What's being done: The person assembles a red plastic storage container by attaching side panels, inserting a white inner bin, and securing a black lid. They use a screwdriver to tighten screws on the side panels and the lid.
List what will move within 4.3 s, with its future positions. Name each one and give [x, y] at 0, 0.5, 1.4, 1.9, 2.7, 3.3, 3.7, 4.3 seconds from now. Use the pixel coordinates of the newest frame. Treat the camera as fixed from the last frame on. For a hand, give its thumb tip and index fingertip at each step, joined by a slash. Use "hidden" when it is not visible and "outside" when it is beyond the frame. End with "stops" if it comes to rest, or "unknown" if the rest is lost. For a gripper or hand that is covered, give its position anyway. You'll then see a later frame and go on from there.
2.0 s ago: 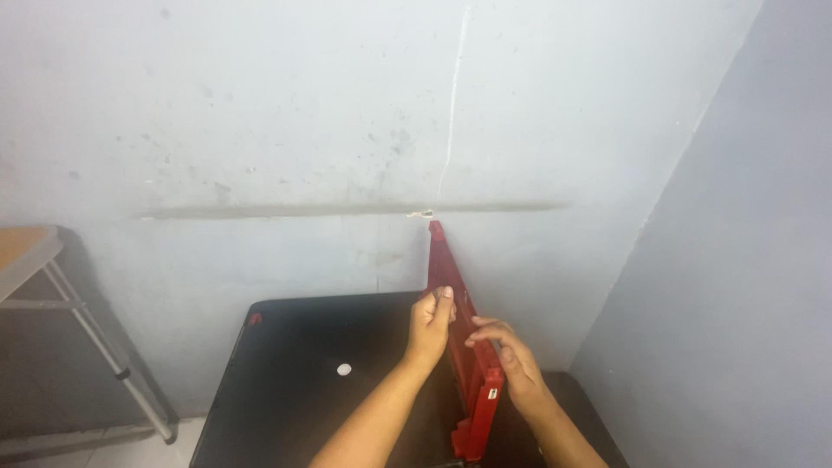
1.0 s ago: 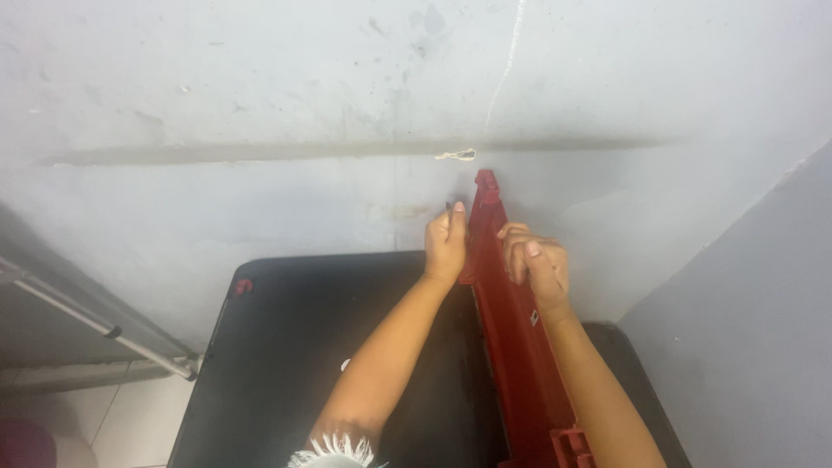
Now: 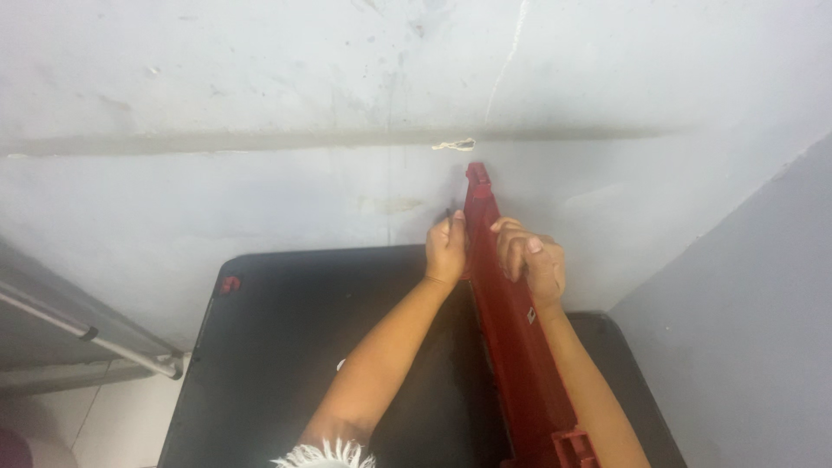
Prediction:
screwdriver with red and black handle: [450, 221] [452, 217] [442, 238] [441, 387] outside [430, 466] [435, 466] outside
left hand: [457, 211]/[460, 237] [460, 210]/[462, 236] [449, 224]/[459, 251] [431, 350]/[439, 386] [470, 443]/outside [391, 421]/[413, 451] [408, 416]/[426, 445] [410, 427]/[431, 453]
right hand: [535, 235]/[517, 274] [537, 236]/[519, 275] [522, 242]/[508, 271] outside [562, 459]/outside [531, 445]/[570, 437] [510, 452]/[552, 403] [514, 453]/[533, 430]

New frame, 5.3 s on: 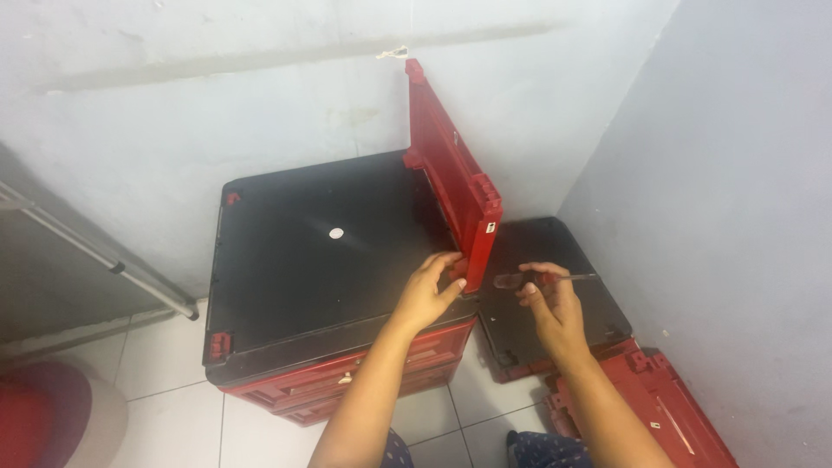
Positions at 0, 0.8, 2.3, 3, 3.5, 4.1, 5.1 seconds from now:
screwdriver with red and black handle: [539, 278] [492, 304] [460, 293] [560, 308] [513, 312] [524, 293] [513, 285]
left hand: [464, 283]/[459, 252] [457, 291]/[463, 256] [457, 307]/[434, 260] [465, 278]/[461, 248] [478, 291]/[473, 272] [474, 284]/[475, 279] [471, 284]/[467, 284]
right hand: [529, 284]/[531, 265] [487, 305]/[485, 297] [458, 271]/[455, 266] [582, 285]/[563, 281] [513, 329]/[504, 296] [535, 314]/[509, 282] [520, 303]/[502, 275]

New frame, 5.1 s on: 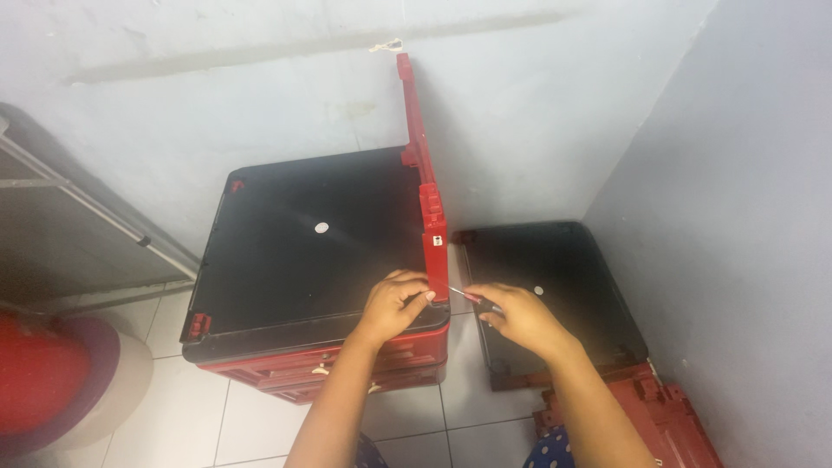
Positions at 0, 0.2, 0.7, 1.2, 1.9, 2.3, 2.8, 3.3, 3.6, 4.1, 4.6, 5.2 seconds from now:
screwdriver with red and black handle: [477, 300] [475, 294] [472, 293] [493, 314] [479, 319] [482, 325] [483, 327] [491, 319] [493, 318] [492, 319] [477, 325] [459, 322]
left hand: [433, 295]/[431, 294] [436, 300]/[431, 295] [434, 312]/[430, 298] [435, 308]/[431, 296] [436, 308]/[433, 296] [437, 308]/[433, 296] [439, 308]/[439, 277] [417, 342]/[423, 284] [418, 335]/[424, 281] [438, 291]/[430, 255] [436, 282]/[434, 279] [436, 282]/[436, 257]
right hand: [482, 320]/[467, 289] [478, 314]/[465, 287] [471, 304]/[464, 282] [499, 330]/[484, 306] [490, 341]/[468, 305] [486, 344]/[466, 306] [492, 348]/[476, 322] [505, 340]/[485, 316] [504, 338]/[486, 313] [508, 341]/[486, 310] [482, 347]/[474, 312] [457, 343]/[462, 311]

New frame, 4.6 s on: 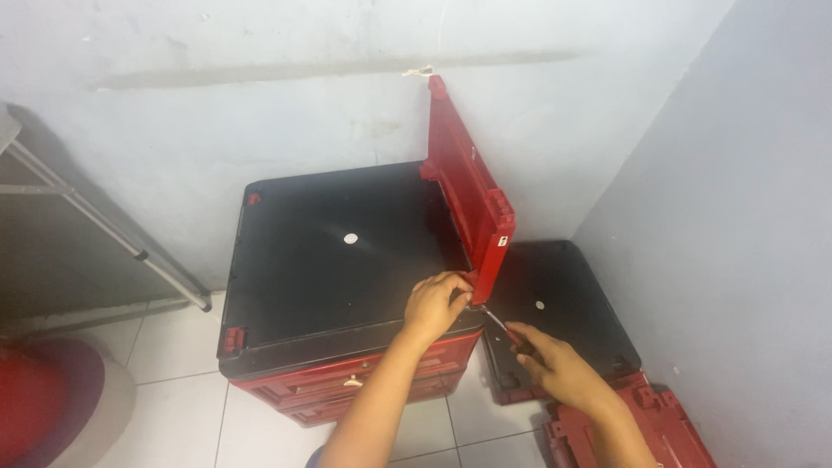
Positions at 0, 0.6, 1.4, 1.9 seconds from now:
screwdriver with red and black handle: [512, 337] [491, 335] [534, 343] [509, 320]
left hand: [470, 296]/[467, 293] [468, 296]/[466, 272] stops
right hand: [519, 357]/[508, 324] [490, 356]/[493, 324] [525, 350]/[520, 340] [504, 320]/[505, 312]

